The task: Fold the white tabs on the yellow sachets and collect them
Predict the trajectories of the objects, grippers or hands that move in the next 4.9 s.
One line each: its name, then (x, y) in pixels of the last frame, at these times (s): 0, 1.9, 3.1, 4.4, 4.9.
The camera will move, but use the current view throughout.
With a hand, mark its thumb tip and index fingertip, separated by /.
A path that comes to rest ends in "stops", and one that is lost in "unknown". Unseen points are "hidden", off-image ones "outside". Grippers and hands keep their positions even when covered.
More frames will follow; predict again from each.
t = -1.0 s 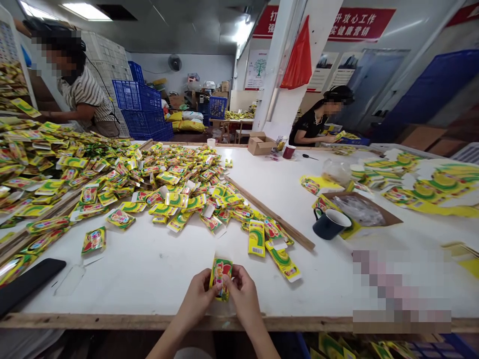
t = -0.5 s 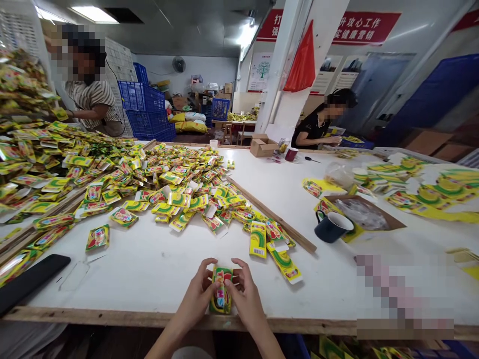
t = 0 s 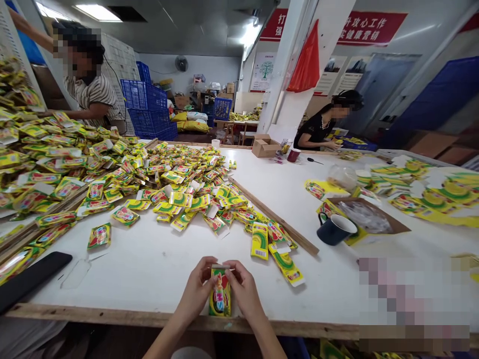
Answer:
yellow sachet with white tab: hidden (211, 262) (223, 292) hidden hidden
heap of yellow sachets: (196, 189) (196, 189) (196, 189) (196, 189) (175, 183)
left hand: (221, 275)/(220, 262) (216, 258)/(214, 252) (221, 270)/(221, 271) (130, 197)/(128, 193) (119, 166)/(108, 165)

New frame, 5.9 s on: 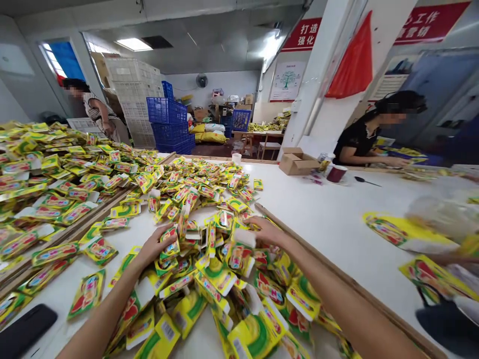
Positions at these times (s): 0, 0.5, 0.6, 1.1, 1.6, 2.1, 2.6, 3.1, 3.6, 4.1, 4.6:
heap of yellow sachets: (213, 274) (232, 322) (238, 335) stops
left hand: (174, 234)/(174, 224) (176, 255)/(167, 236) (172, 262)/(161, 240) outside outside outside outside outside outside outside outside
right hand: (243, 232)/(241, 224) (326, 346)/(315, 331) outside outside outside outside outside outside outside outside outside

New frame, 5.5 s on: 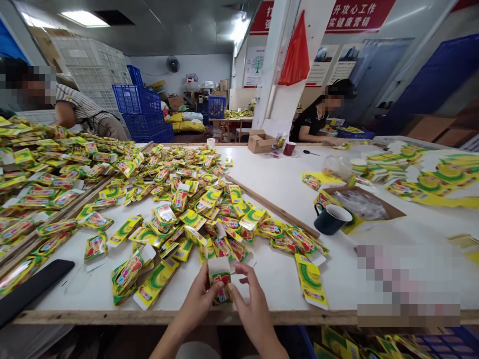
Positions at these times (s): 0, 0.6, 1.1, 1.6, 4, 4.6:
yellow sachet with white tab: (220, 280) (220, 289) (219, 290) (220, 290) hidden hidden
yellow sachet with white tab: hidden hidden hidden hidden (211, 258) (215, 284)
left hand: (224, 279)/(221, 261) (216, 274)/(217, 265) (219, 273)/(220, 269) (216, 275)/(220, 272) (207, 252)/(206, 246) (207, 256)/(206, 248)
right hand: (232, 284)/(231, 269) (227, 268)/(225, 265) (225, 271)/(224, 271) (226, 275)/(224, 274) (349, 335)/(347, 326) (218, 271)/(221, 258)

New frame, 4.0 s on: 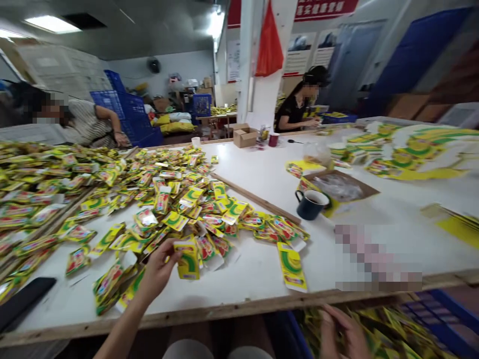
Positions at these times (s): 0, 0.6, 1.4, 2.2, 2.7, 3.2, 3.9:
yellow sachet with white tab: (187, 257) (192, 283) (192, 288) (193, 287) (335, 324) hidden hidden
yellow sachet with white tab: (292, 266) (292, 266) (292, 266) (292, 266) (292, 266) (264, 270) (194, 286)
left hand: (182, 251)/(183, 246) (183, 255)/(184, 247) (189, 270)/(188, 259) (191, 271)/(194, 269) (188, 274)/(193, 270) (200, 289)/(200, 269) (189, 275)/(193, 270)
right hand: (322, 314)/(322, 306) (194, 269)/(199, 256) (199, 264)/(200, 255) (197, 269)/(197, 271) (329, 292)/(329, 292) (266, 278)/(265, 267) (201, 269)/(198, 270)

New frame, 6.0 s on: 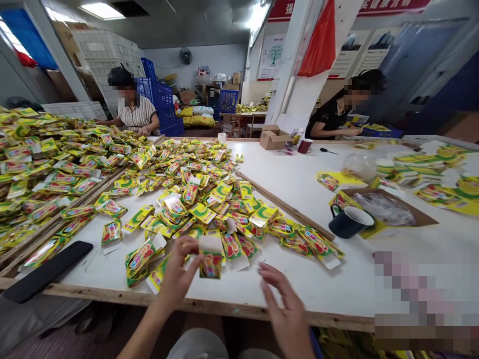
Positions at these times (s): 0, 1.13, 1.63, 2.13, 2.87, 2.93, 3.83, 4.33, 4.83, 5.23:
yellow sachet with white tab: (210, 259) (225, 279) (250, 290) hidden hidden hidden hidden hidden hidden hidden
yellow sachet with white tab: (158, 276) (158, 276) (158, 276) (183, 263) (221, 281) (222, 280) (223, 279) (249, 287) hidden hidden
yellow sachet with white tab: hidden (213, 243) (213, 243) (213, 243) (213, 243) (213, 243) (213, 243) (213, 243) (211, 244) (224, 269)
left hand: (207, 258)/(206, 251) (224, 259)/(225, 258) (205, 270)/(208, 257) (183, 271)/(182, 255) (218, 272)/(220, 266) (219, 270)/(221, 265) (222, 258)/(224, 258) (235, 290)/(228, 253) (213, 259)/(216, 251) (217, 256)/(218, 243)
right hand: (268, 285)/(266, 275) (230, 257)/(228, 260) (261, 282)/(256, 279) (271, 302)/(265, 292) (228, 271)/(225, 268) (228, 267)/(225, 268) (228, 256)/(227, 259) (260, 277)/(255, 273) (295, 304)/(291, 298) (229, 268)/(228, 256)

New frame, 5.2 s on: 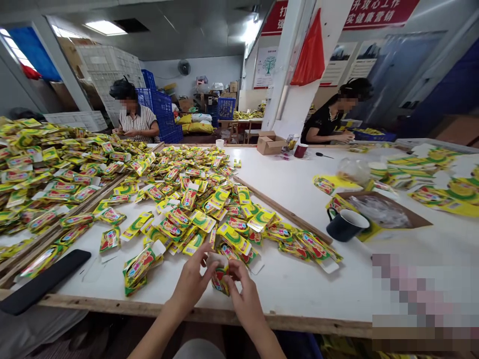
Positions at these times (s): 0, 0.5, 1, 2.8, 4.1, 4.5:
yellow sachet with white tab: (220, 273) (224, 285) (223, 285) hidden hidden hidden
yellow sachet with white tab: hidden (211, 240) (211, 240) (209, 259) (210, 287) (211, 288)
left hand: (215, 261)/(216, 248) (226, 273)/(228, 267) (223, 270)/(227, 268) (214, 262)/(215, 250) (211, 269)/(214, 269) (212, 266)/(214, 265)
right hand: (227, 273)/(226, 261) (229, 270)/(228, 273) (231, 272)/(227, 270) (286, 312)/(280, 297) (218, 270)/(215, 268) (219, 265)/(217, 267)

